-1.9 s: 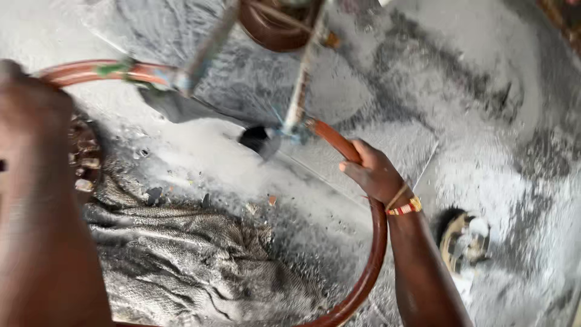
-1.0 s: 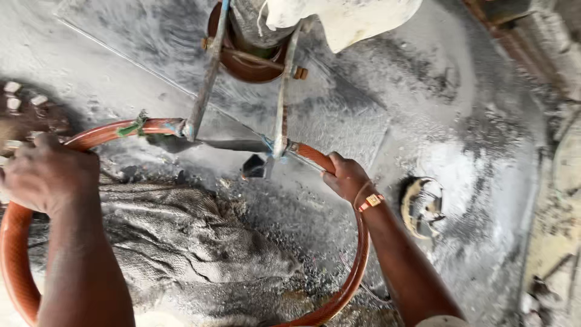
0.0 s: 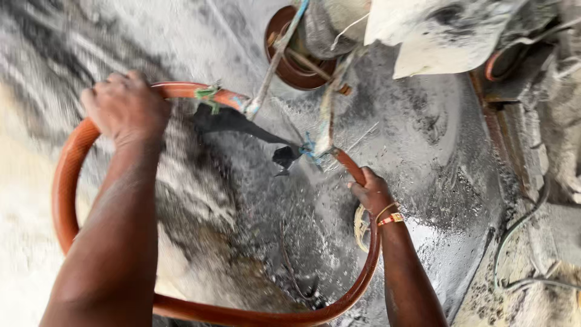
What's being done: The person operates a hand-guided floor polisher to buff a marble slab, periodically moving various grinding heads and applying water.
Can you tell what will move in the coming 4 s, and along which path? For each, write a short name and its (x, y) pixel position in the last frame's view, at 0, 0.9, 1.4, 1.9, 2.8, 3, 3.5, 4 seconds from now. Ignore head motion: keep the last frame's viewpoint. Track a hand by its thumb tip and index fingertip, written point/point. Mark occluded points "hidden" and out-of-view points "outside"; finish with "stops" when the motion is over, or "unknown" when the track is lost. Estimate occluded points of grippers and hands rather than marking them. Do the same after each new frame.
stone polisher with orange loop handle: (304, 62) (339, 121) (334, 131) (315, 122) (292, 99) (298, 100) (318, 111) (339, 129)
left hand: (150, 84)/(133, 92) (203, 167)/(191, 170) (197, 180)/(181, 185) (141, 148)/(119, 149) (107, 94)/(91, 91) (109, 104)/(93, 103) (181, 143)/(168, 136) (236, 187)/(226, 180)
right hand: (348, 184)/(357, 177) (384, 217)/(389, 207) (380, 227)/(383, 214) (354, 225)/(362, 214) (328, 211)/(335, 204) (339, 211)/(345, 201) (370, 217)/(372, 210) (395, 235)/(398, 229)

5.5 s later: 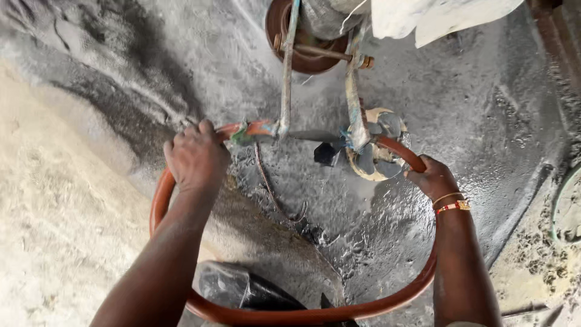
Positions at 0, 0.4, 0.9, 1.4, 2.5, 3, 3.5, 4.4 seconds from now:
stone polisher with orange loop handle: (313, 53) (329, 65) (338, 70) (322, 54) (264, 41) (217, 21) (247, 31) (320, 40)
left hand: (214, 135)/(203, 128) (210, 161)/(206, 150) (224, 163)/(218, 166) (199, 137)/(192, 140) (76, 7)/outside unknown
right hand: (406, 174)/(413, 171) (408, 184)/(415, 178) (419, 181)/(426, 175) (403, 165)/(413, 158) (292, 92)/(298, 83) (250, 76)/(261, 70) (274, 90)/(282, 84) (387, 151)/(394, 150)

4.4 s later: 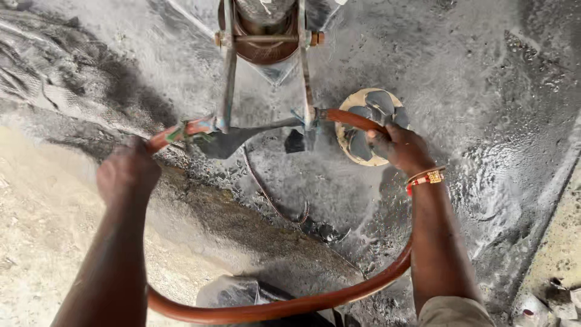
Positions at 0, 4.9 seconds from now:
stone polisher with orange loop handle: (265, 40) (304, 59)
left hand: (148, 142)/(141, 155) (269, 104)/(265, 95)

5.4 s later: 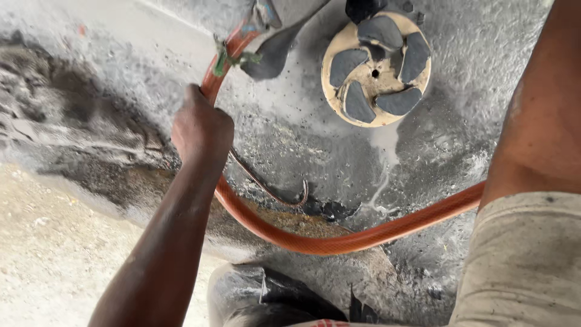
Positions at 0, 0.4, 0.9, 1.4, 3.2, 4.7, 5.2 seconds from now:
stone polisher with orange loop handle: (259, 18) outside outside (188, 18) outside outside outside
left hand: (211, 113)/(204, 101) (187, 129)/(179, 117) (133, 170)/(123, 166) (119, 190)/(118, 196) (137, 77)/(133, 70) outside outside

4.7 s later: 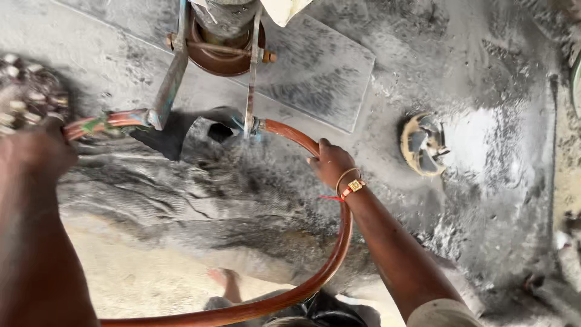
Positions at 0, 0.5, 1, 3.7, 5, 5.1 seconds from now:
stone polisher with orange loop handle: (222, 51) (232, 37) (284, 23) outside (308, 17) (316, 17)
left hand: (57, 147)/(54, 142) (102, 128)/(97, 142) (223, 138)/(215, 136) unknown
right hand: (308, 159)/(320, 150) (335, 141)/(344, 135) (397, 108)/(405, 104) (187, 62)/(199, 59) (446, 170)/(450, 169) (458, 170)/(461, 168)

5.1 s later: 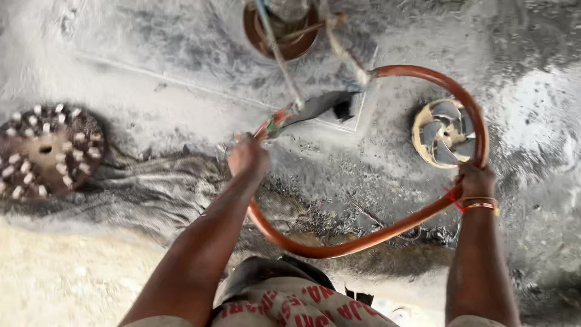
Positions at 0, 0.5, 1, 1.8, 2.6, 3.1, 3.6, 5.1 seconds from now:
stone polisher with orange loop handle: (289, 35) (323, 46) (310, 72) (296, 83) (206, 80) (111, 89) (91, 85) (110, 60)
left hand: (257, 149)/(253, 146) (320, 166)/(311, 154) (296, 191)/(287, 180) (143, 282)/(146, 266) (3, 285)/(7, 268) (103, 299)/(108, 285) (68, 278)/(65, 282) (89, 262)/(92, 257)
right hand: (462, 166)/(466, 164) (511, 154)/(516, 155) (487, 198)/(495, 201) (464, 239)/(468, 244) (342, 261)/(344, 264) (241, 265)/(242, 268) (235, 265)/(250, 251) (262, 179)/(268, 177)

